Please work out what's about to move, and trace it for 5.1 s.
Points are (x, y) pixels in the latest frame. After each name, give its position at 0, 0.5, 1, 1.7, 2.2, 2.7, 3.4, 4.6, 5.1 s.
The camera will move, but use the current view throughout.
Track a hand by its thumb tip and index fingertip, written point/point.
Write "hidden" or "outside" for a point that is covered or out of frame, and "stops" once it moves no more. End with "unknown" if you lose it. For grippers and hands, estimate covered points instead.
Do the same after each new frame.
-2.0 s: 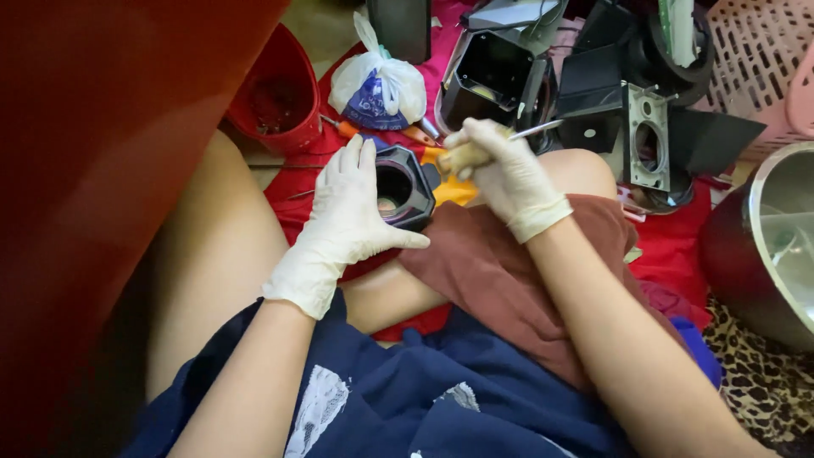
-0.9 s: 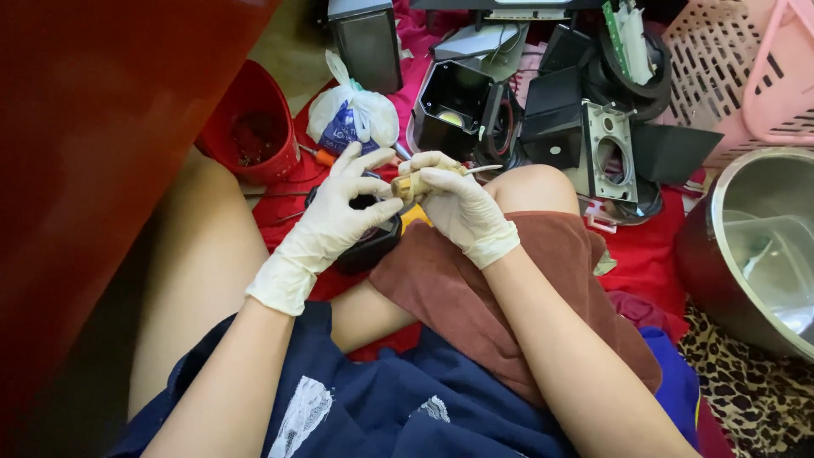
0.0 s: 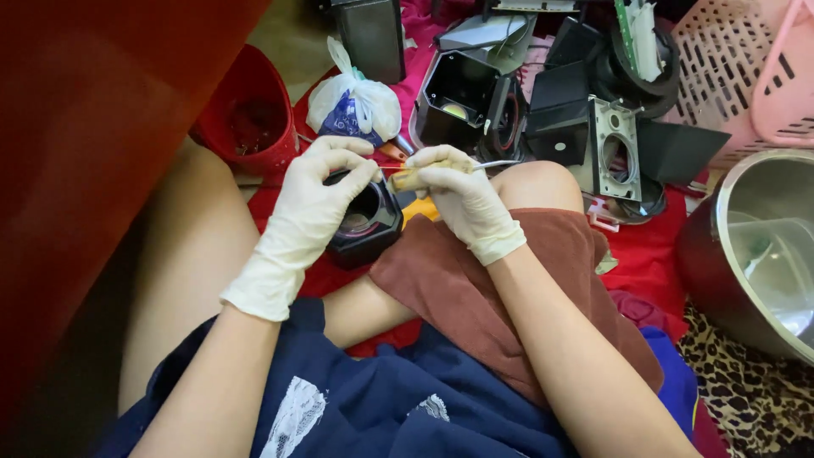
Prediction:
black octagonal lens housing: (364, 221) (364, 221) (364, 221) (364, 221) (364, 221) (364, 221) (364, 221) (364, 221) (363, 198)
screwdriver with tape-wrapped handle: (439, 173) (435, 159) (444, 164) (425, 170) (421, 183) (434, 178) (421, 195) (430, 160) (446, 190)
left hand: (377, 171)/(379, 178) (328, 134)/(331, 148) (343, 156)/(336, 169) (348, 146)/(356, 160) (339, 139)/(344, 134) (360, 144)/(376, 151) (350, 143)/(355, 159) (395, 169)/(399, 182) (387, 228)/(347, 146)
right hand: (420, 173)/(415, 160) (448, 149)/(446, 137) (451, 150)/(461, 147) (405, 186)/(397, 143) (395, 210)/(390, 141) (415, 203)/(413, 137) (414, 216)/(393, 177) (447, 141)/(425, 134) (404, 191)/(413, 160)

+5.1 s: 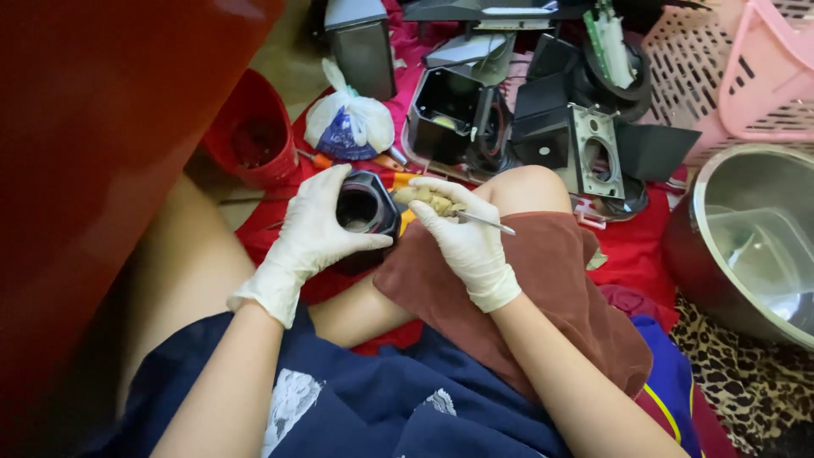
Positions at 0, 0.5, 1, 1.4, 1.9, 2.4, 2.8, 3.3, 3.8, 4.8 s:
black octagonal lens housing: (362, 214) (364, 215) (376, 203) (380, 199) stops
screwdriver with tape-wrapped handle: (440, 205) (446, 195) (441, 174) (442, 181) stops
left hand: (387, 243)/(348, 168) (383, 254)/(346, 174) (409, 233)/(345, 167) stops
right hand: (401, 207)/(409, 178) (407, 193)/(414, 171) (420, 177)/(411, 154) (419, 181)/(415, 159) (437, 176)/(433, 152) (428, 183)/(422, 162) stops

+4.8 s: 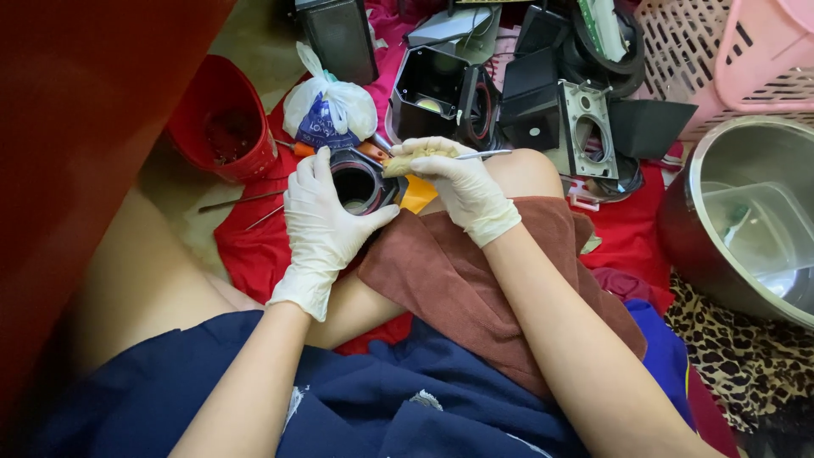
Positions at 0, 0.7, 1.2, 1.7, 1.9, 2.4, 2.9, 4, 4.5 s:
screwdriver with tape-wrapped handle: (431, 159) (432, 157) (432, 157) (432, 158) (432, 159) (436, 155) (436, 154) (446, 140) (430, 148)
right hand: (412, 161)/(406, 140) (416, 158)/(408, 138) (414, 158)/(407, 137) (413, 161)/(407, 139) (411, 160)/(407, 138) (418, 156)/(414, 135) (420, 155)/(415, 133) (428, 139)/(434, 125) (403, 151)/(417, 134)

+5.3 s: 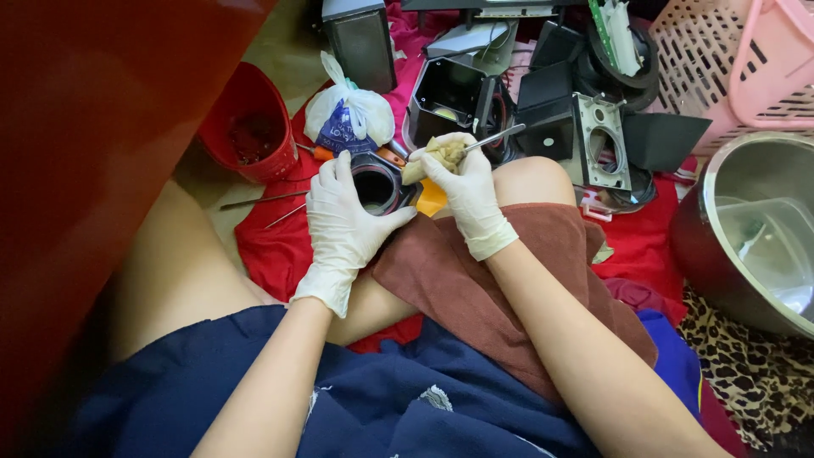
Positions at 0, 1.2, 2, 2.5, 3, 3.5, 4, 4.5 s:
screwdriver with tape-wrapped handle: (449, 155) (420, 182) (405, 194) stops
left hand: (417, 218)/(347, 150) (405, 216)/(346, 151) (387, 210)/(346, 150) (387, 209)/(347, 149) (390, 220)/(346, 155) (394, 212)/(347, 154) stops
right hand: (413, 159)/(432, 140) (390, 185)/(404, 167) (380, 188)/(393, 160) (371, 188)/(388, 161) (381, 182)/(400, 158) (377, 189)/(392, 162) (382, 189)/(389, 168) (385, 188)/(395, 166)

